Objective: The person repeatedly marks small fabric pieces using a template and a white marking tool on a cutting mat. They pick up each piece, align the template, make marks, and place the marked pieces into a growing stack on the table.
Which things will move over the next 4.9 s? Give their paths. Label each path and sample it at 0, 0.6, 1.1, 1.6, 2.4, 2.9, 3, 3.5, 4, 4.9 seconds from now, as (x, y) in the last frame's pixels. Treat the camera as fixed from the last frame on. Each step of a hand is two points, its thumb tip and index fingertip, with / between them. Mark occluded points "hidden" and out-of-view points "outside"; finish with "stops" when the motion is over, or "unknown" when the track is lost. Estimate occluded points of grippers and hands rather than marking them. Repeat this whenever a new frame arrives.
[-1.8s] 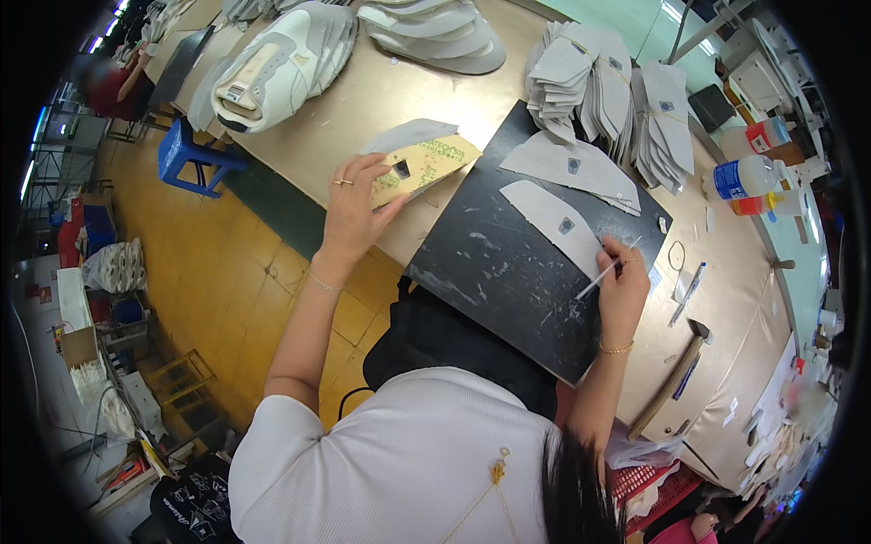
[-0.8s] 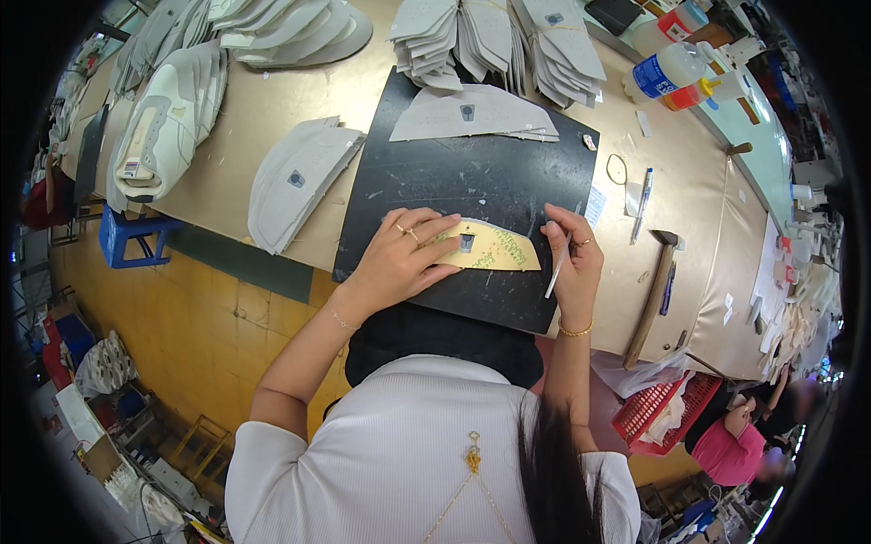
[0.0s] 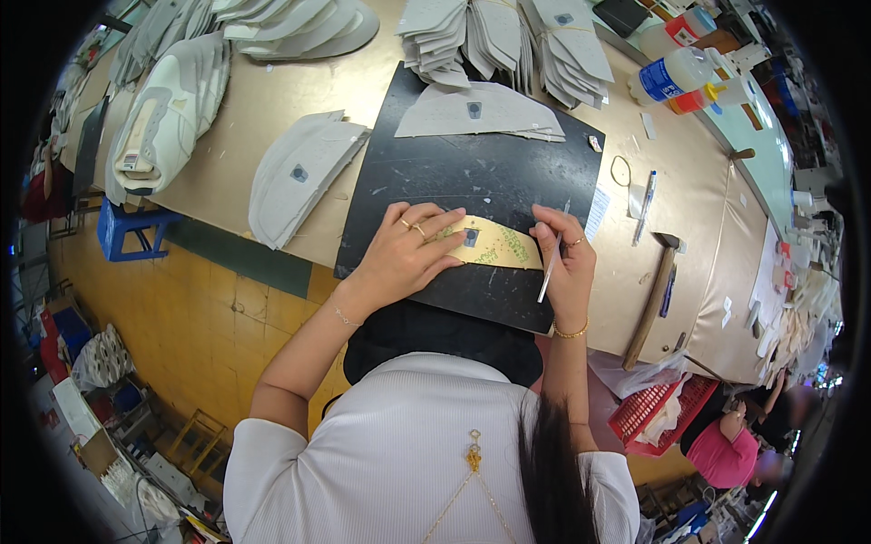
yellow cardboard template: (479, 241) (476, 241) (474, 245) (477, 247) (473, 243) (330, 163) (331, 158) (180, 169) (164, 193) (257, 156)
white marking pen: (553, 258) (531, 215) (498, 218) (499, 217) (585, 211) (506, 233) (477, 232) (401, 248) (480, 131) (513, 167)
grey fabric piece with logo: (484, 225) (484, 225) (484, 225) (484, 225) (484, 225) (484, 225) (431, 230) (355, 273) (299, 167) (299, 167)
grey fabric piece with logo: (474, 113) (474, 113) (474, 113) (474, 113) (474, 113) (474, 113) (474, 113) (474, 113) (455, 116) (494, 106)
left hand: (455, 263)/(459, 238) (457, 262)/(462, 239) (462, 261)/(466, 237) (462, 261)/(465, 240) (450, 265)/(448, 237) (333, 203)/(295, 181) (333, 200)/(293, 179) (206, 206)/(162, 212) (191, 230)/(153, 236) (272, 206)/(225, 191)
right hand: (538, 226)/(536, 210) (482, 211)/(484, 217) (469, 213)/(479, 219) (464, 215)/(483, 222) (544, 194)/(544, 207) (507, 208)/(512, 185) (472, 225)/(475, 195) (393, 243)/(370, 241) (452, 110)/(472, 106) (502, 145)/(501, 121)

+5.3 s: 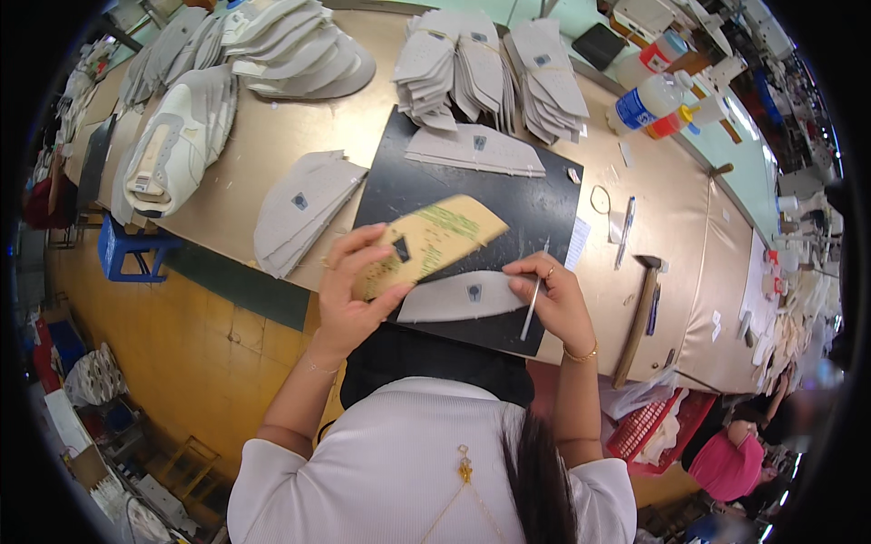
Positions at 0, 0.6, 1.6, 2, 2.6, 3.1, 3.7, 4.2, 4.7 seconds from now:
yellow cardboard template: (426, 243) (484, 291) (478, 288) (471, 291) (463, 296) (477, 288) (318, 198) (466, 290) (487, 279)
white marking pen: (535, 292) (582, 300) (547, 287) (507, 269) (525, 261) (541, 253) (519, 171) (543, 254) (598, 273)
grey fabric piece with logo: (470, 295) (505, 273) hidden hidden hidden hidden (296, 174) (294, 213) (294, 213)
grey fabric piece with logo: (476, 146) (476, 146) (476, 146) (476, 146) (476, 146) (476, 146) (473, 147) (468, 254) (490, 252)
left hand: (408, 286)/(387, 248) (463, 317)/(466, 292) (462, 312)/(463, 289) (461, 312)/(463, 288) (457, 310)/(458, 289) (464, 312)/(459, 289) (318, 238)/(293, 223) (440, 315)/(435, 295) (465, 305)/(466, 281)
right hand: (513, 283)/(509, 267) (573, 262)/(566, 252) (515, 268)/(512, 265) (472, 266)/(479, 267) (457, 271)/(472, 270) (497, 223)/(497, 209) (515, 161)/(517, 138) (524, 252)/(520, 243) (591, 243)/(575, 237)

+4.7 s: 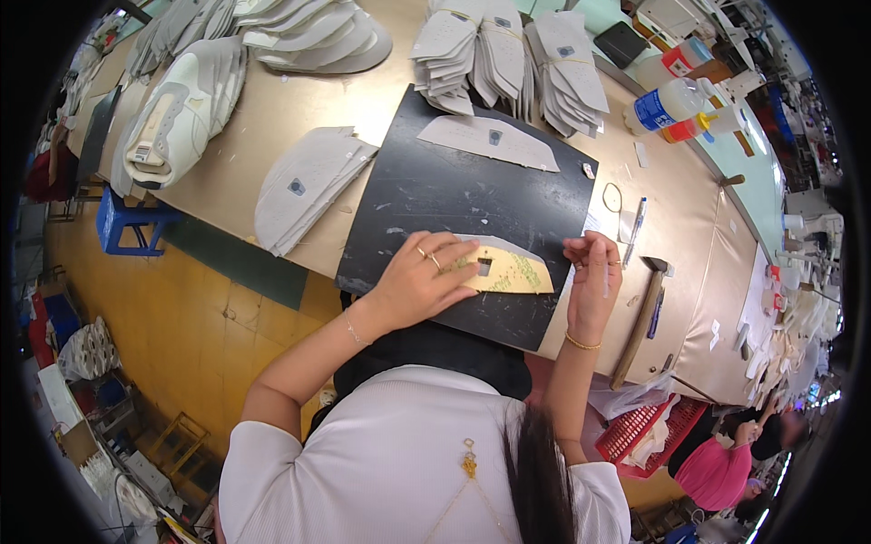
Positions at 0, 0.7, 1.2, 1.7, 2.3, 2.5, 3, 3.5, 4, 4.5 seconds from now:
yellow cardboard template: (494, 269) (495, 262) (494, 261) (491, 260) (491, 268) (491, 265) (495, 256) (474, 249) (331, 165) (316, 160)
white marking pen: (606, 272) (595, 275) (562, 269) (540, 243) (513, 238) (517, 240) (605, 245) (553, 208) (541, 170) (540, 215)
grey fabric piece with logo: (501, 245) (501, 245) (501, 245) (501, 245) (501, 245) (501, 245) (501, 245) (481, 225) (298, 151) hidden
grey fabric piece with logo: (491, 140) (491, 140) (491, 140) (491, 140) (491, 140) (491, 140) (491, 140) (491, 140) (491, 142) (482, 191)
left hand: (469, 294)/(472, 269) (471, 283)/(475, 258) (471, 282)/(475, 258) (472, 279)/(478, 257) (479, 279)/(483, 256) (479, 278)/(484, 254) (472, 283)/(471, 259) (452, 275)/(456, 240) (330, 203)/(312, 172) (312, 202)/(293, 167)
right hand: (601, 242)/(585, 234) (591, 245)/(572, 237) (541, 239)/(533, 226) (500, 234)/(502, 243) (494, 237)/(506, 240) (492, 238)/(503, 243) (569, 222)/(562, 226) (551, 187)/(554, 168) (529, 166)/(537, 143) (531, 203)/(527, 188)

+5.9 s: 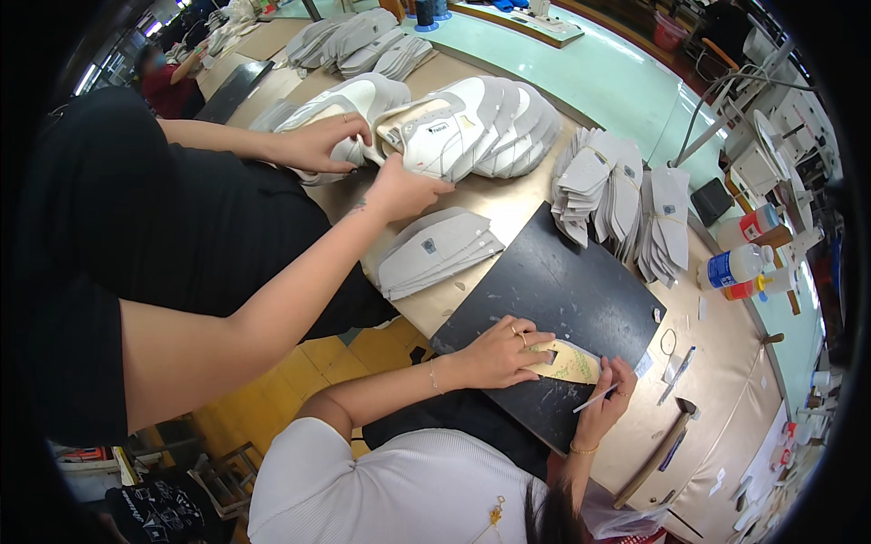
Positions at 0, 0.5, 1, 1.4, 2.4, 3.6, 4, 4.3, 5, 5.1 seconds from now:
white marking pen: (599, 394) (598, 391) (597, 391) (596, 395) (605, 404) (603, 399) (603, 400) (603, 368) (580, 336) (580, 331)
right hand: (607, 368)/(609, 361) (608, 365)/(610, 360) (607, 364)/(609, 360) (608, 366)/(610, 361) (621, 371)/(618, 360) (617, 368)/(614, 359) (617, 367)/(616, 358) (588, 346)/(583, 345) (554, 330)/(564, 337) (553, 330)/(565, 339)

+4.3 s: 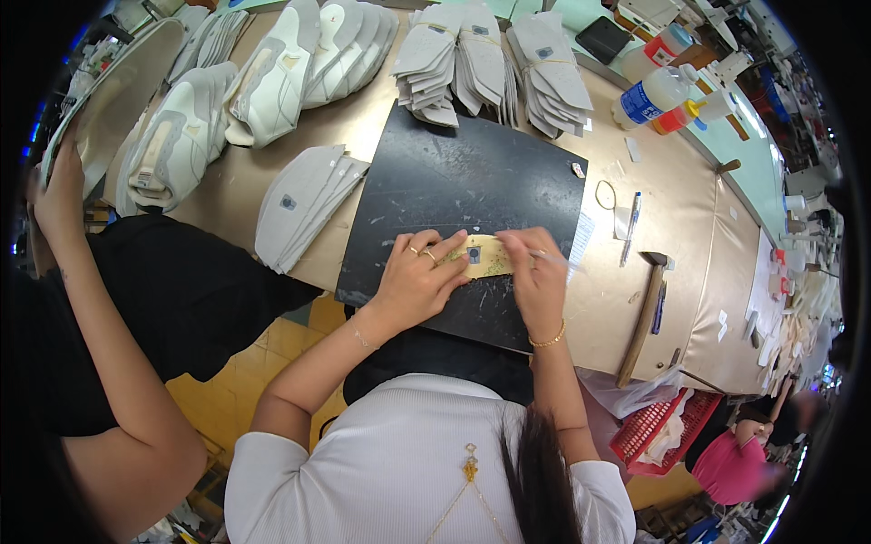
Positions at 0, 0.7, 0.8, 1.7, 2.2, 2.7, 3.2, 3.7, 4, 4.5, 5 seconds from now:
yellow cardboard template: (480, 256) (479, 264) (479, 265) (476, 266) (444, 229) (387, 190) (487, 261) (474, 255) (475, 258) (485, 247) (527, 208)
white marking pen: (539, 254) (498, 229) (496, 223) (494, 239) (589, 256) (557, 264) (550, 281) (519, 296) (514, 298) (518, 284) (553, 252)
stack of grey fabric pieces: (303, 208) (303, 208) (303, 208) (303, 208) (303, 208) (303, 208) (303, 208) (303, 208) (314, 201) (319, 203) (327, 209)
left hand: (462, 281)/(465, 260) (466, 280)/(467, 262) (467, 280)/(468, 262) (470, 279)/(471, 255) (430, 261)/(423, 232) (379, 231)/(365, 203) (488, 288)/(496, 241) (318, 183)/(282, 162) (325, 184)/(289, 175) (334, 217)/(299, 188) (342, 236)/(306, 203)
right hand: (510, 237)/(505, 237) (465, 233)/(481, 236) (465, 234)/(483, 238) (469, 235)/(489, 245) (551, 237)/(555, 247) (554, 234)/(551, 234) (531, 261)/(544, 250) (504, 282)/(513, 258) (500, 286)/(507, 253) (511, 268)/(516, 241) (544, 234)/(558, 207)

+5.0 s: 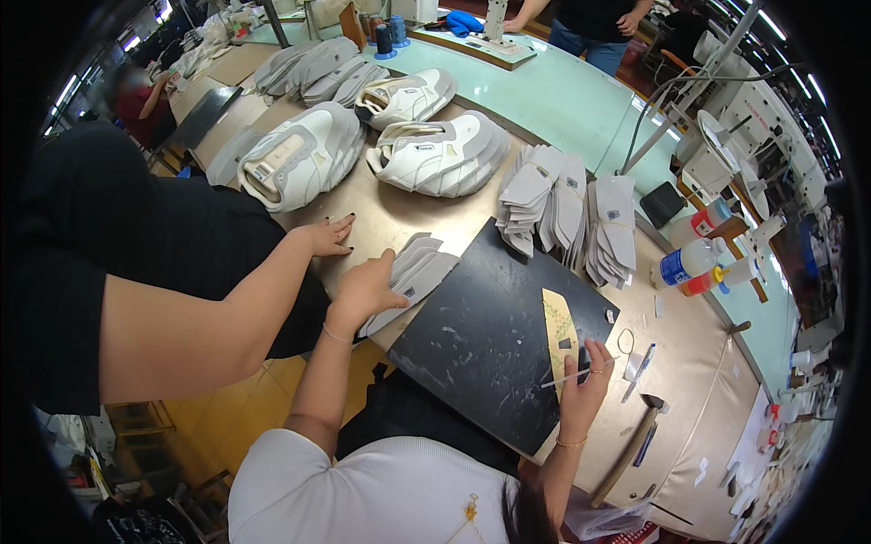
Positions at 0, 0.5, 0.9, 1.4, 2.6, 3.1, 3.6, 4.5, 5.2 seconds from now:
white marking pen: (570, 377) (574, 377) (566, 392) (541, 387) (496, 380) (540, 387) hidden hidden hidden
stack of grey fabric pieces: (407, 282) (484, 340) (486, 358) (487, 349) (480, 343) (496, 344) (489, 334) (481, 347) (502, 356)
rubber band: (626, 341) (626, 341) (626, 341) (626, 341) (626, 341) (626, 341) (626, 341) (639, 328) hidden
left hand: (406, 307)/(386, 268) (462, 358)/(472, 316) (465, 384)/(491, 333) (459, 373)/(488, 319) (463, 373)/(478, 320) (458, 365)/(472, 317) (458, 358)/(451, 311) (429, 318)/(478, 350) (455, 346)/(518, 355)
right hand: (567, 360)/(586, 341) (574, 360)/(584, 347) (559, 367)/(569, 335) (515, 368)/(534, 332) (466, 382)/(494, 328) (547, 359)/(553, 335) (578, 349)/(586, 324) (638, 332)/(639, 336) (491, 415)/(533, 343)

